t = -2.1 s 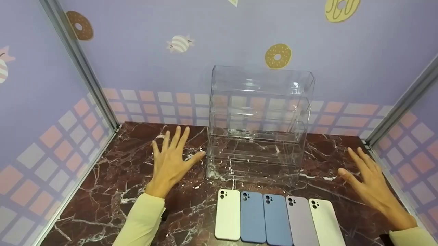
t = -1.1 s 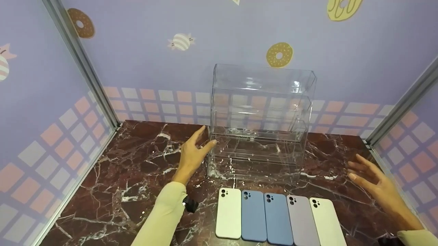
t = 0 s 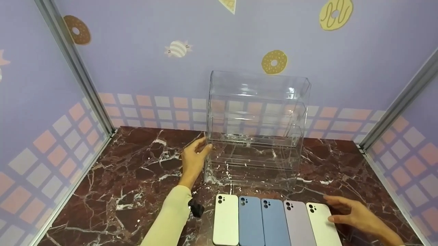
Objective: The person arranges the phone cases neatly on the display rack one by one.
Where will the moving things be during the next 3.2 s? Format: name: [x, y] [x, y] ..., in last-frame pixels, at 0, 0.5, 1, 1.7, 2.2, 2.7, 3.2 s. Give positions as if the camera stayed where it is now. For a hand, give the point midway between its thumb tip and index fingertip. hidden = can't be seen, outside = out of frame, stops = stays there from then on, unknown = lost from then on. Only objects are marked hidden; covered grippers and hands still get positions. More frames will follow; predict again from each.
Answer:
cream white phone case: [323, 228] [324, 228] [327, 228] [330, 222] [324, 191] [311, 155] [305, 122]
right hand: [325, 204] [323, 211] [326, 212] [333, 196] [334, 170] [324, 136] [320, 103]

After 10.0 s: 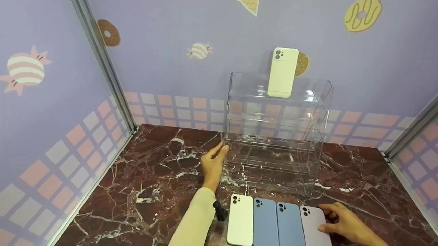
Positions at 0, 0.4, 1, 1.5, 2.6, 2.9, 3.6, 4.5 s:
lavender phone case: [316, 231] [317, 231] [320, 228] [321, 214] [302, 152] [303, 135] [298, 103] [282, 92]
right hand: [316, 213] [317, 213] [323, 206] [328, 191] [315, 135] [317, 119] [310, 86] [292, 74]

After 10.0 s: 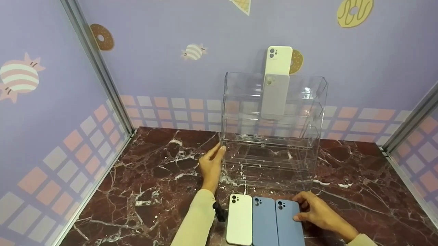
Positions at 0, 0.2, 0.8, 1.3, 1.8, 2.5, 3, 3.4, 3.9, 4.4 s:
blue phone case: [289, 225] [292, 225] [293, 226] [294, 226] [298, 211] [291, 172] [288, 139] [283, 124] [279, 113] [275, 119]
right hand: [290, 207] [292, 202] [289, 207] [293, 205] [301, 186] [303, 153] [302, 122] [296, 105] [290, 95] [285, 100]

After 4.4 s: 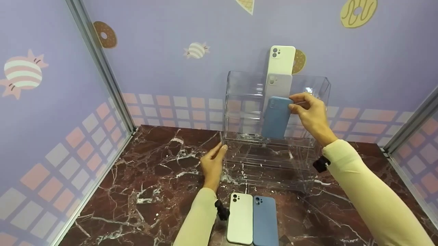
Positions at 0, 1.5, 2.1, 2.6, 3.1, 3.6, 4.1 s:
right hand: [287, 99] [286, 119] [276, 169] [270, 187] [265, 201] [267, 204] [268, 198]

